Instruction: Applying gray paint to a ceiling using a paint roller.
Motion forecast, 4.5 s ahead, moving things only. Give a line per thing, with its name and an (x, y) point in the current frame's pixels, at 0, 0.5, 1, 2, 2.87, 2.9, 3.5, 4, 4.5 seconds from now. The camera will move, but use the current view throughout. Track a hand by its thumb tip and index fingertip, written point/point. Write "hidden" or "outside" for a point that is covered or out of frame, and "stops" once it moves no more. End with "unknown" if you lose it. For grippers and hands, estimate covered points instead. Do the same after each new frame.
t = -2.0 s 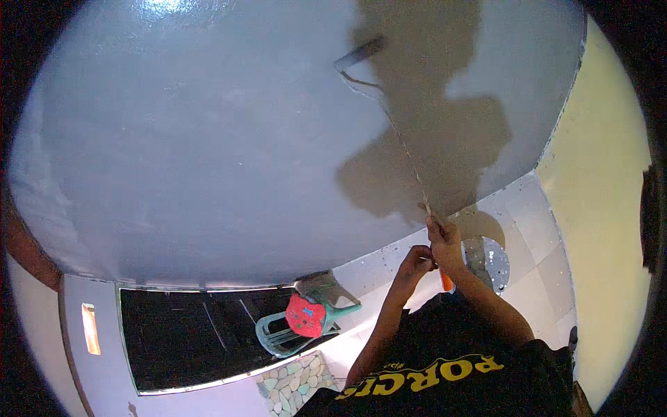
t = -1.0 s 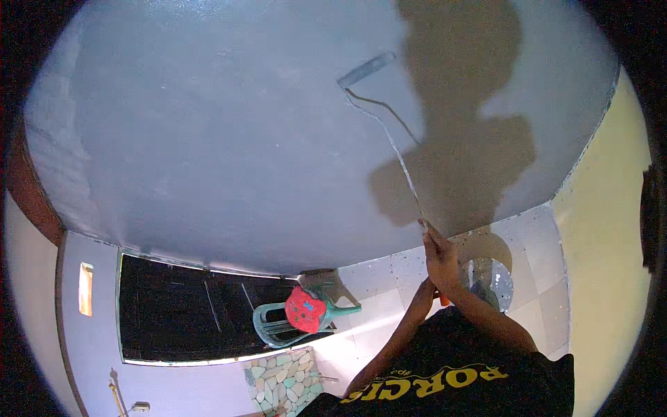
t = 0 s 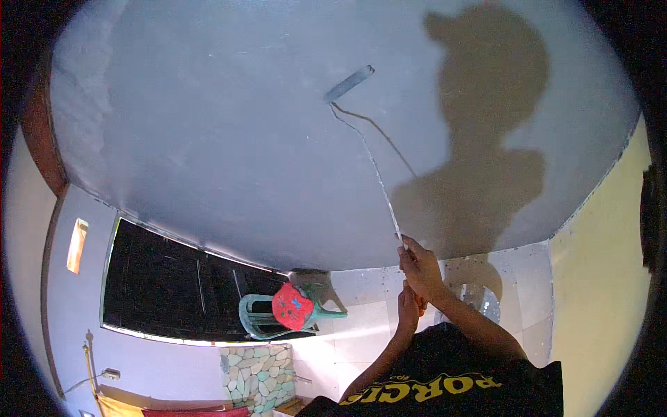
long-handled paint roller: (377, 172) (366, 180) (350, 182) (350, 178) (351, 165) (356, 163) (367, 156) (377, 149) (371, 151)
left hand: (402, 283)/(418, 296) (382, 287)/(401, 296) (384, 287)/(399, 294) (374, 284)/(384, 295) (397, 278)/(394, 278) (399, 276)/(395, 276) (417, 260)/(411, 268) stops
right hand: (397, 254)/(397, 235) (383, 256)/(382, 230) (376, 251)/(369, 224) (368, 252)/(363, 225) (376, 248)/(372, 221) (378, 245)/(375, 218) (392, 228)/(390, 204) (395, 224)/(395, 200) (393, 224)/(390, 199)

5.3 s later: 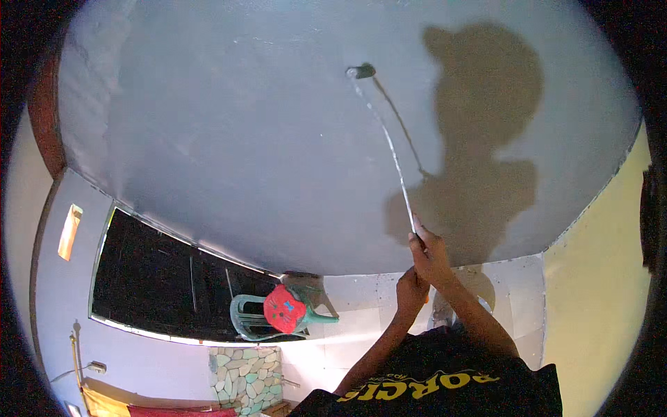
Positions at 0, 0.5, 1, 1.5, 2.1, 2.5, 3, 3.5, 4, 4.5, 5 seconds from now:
long-handled paint roller: (396, 162) (398, 166) (385, 176) (400, 169) (382, 173) (428, 164) (384, 175) (402, 178) (409, 176) (398, 154) (400, 163)
left hand: (425, 273)/(421, 274) (424, 283)/(421, 284) (415, 285)/(409, 286) (422, 285)/(417, 287) (421, 286)/(415, 289) (433, 285)/(429, 283) (424, 287)/(420, 288) (431, 290)/(424, 289) (419, 281)/(423, 293) (415, 272)/(417, 279) (408, 278)/(403, 279)
right hand: (410, 235)/(410, 214) (411, 245)/(412, 220) (400, 252)/(400, 228) (408, 249)/(409, 227) (402, 251)/(402, 227) (427, 249)/(429, 224) (405, 254)/(403, 231) (415, 255)/(415, 232) (411, 240)/(414, 220) (403, 229)/(403, 206) (397, 237)/(395, 215)

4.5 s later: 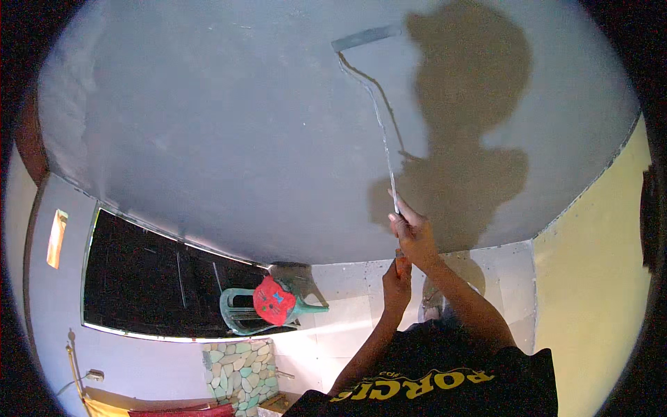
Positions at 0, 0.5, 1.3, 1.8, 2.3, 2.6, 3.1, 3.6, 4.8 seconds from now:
long-handled paint roller: (385, 143) (386, 152) (396, 179) (397, 186) (327, 213) (329, 198) (323, 208) (328, 202) (340, 205)
left hand: (404, 263)/(406, 271) (397, 270)/(392, 271) (405, 283)/(408, 298) (406, 286)/(408, 299) (403, 299)/(408, 307) (395, 285)/(403, 298) (394, 287)/(404, 300) (398, 287)/(406, 300) (372, 297)/(379, 313)
right hand: (391, 221)/(391, 197) (385, 229)/(383, 207) (395, 248)/(393, 228) (396, 252)/(394, 233) (369, 270)/(362, 254) (361, 256)/(356, 239) (358, 259)/(354, 243) (364, 257)/(359, 240) (355, 264)/(356, 247)

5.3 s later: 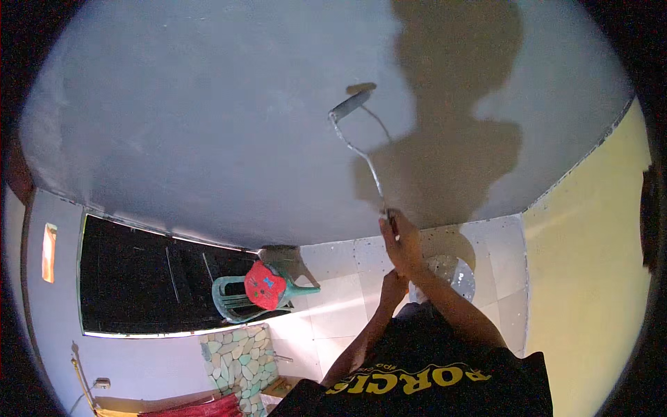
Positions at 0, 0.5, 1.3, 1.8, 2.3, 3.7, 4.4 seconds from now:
long-handled paint roller: (373, 172) (371, 157) (366, 168) (368, 169) (357, 165) (355, 153) (366, 159)
left hand: (410, 274)/(406, 277) (401, 255)/(396, 260) (404, 263)/(400, 271) (404, 262)/(398, 268) (403, 257)/(399, 261) (404, 248)/(399, 257) (409, 249)/(402, 263)
right hand: (382, 221)/(385, 217) (379, 189)/(378, 180) (380, 200)/(377, 187) (381, 197)/(379, 182) (375, 190)/(371, 179) (376, 182)/(371, 169) (383, 185)/(377, 170)

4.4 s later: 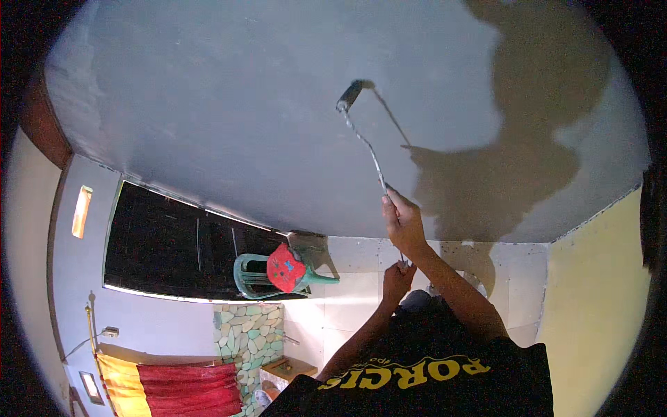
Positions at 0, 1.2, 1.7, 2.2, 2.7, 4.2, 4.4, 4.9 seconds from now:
long-handled paint roller: (378, 169) (398, 178) (396, 174) (403, 160) (409, 143) (382, 179) (381, 163) (378, 165)
left hand: (413, 264)/(404, 276) (425, 271)/(415, 281) (425, 268)/(417, 279) (422, 263)/(414, 273) (420, 255)/(414, 265) (416, 276)/(415, 285) (415, 268)/(413, 279) (415, 268)/(415, 280)
right hand: (385, 200)/(381, 184) (399, 206)/(396, 190) (401, 203)/(398, 189) (401, 196)/(398, 181) (401, 186)/(398, 172) (382, 208)/(380, 195) (381, 199)/(379, 186) (380, 202)/(379, 188)

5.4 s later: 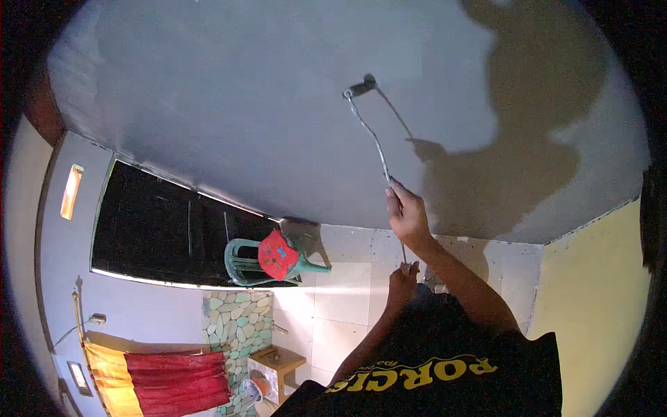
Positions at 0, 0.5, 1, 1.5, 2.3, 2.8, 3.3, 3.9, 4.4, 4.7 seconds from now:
long-handled paint roller: (384, 162) (385, 165) (377, 160) (382, 149) (378, 166) (387, 167) (385, 170) (387, 174) (388, 171) (397, 166)
left hand: (413, 264)/(413, 275) (411, 265)/(409, 274) (407, 258)/(407, 267) (408, 250)/(404, 260) (414, 262)/(409, 271) (418, 262)/(414, 273) (416, 264)/(411, 274) (416, 266)/(413, 278) (418, 271)/(415, 280) (418, 265)/(414, 276)
right hand: (387, 193)/(385, 177) (384, 192)/(384, 178) (383, 189)/(379, 174) (383, 183)/(381, 170) (386, 196)/(382, 183) (391, 197)/(389, 184) (391, 199)/(387, 189) (392, 198)/(388, 186) (394, 198)/(391, 187) (400, 196)/(395, 184)

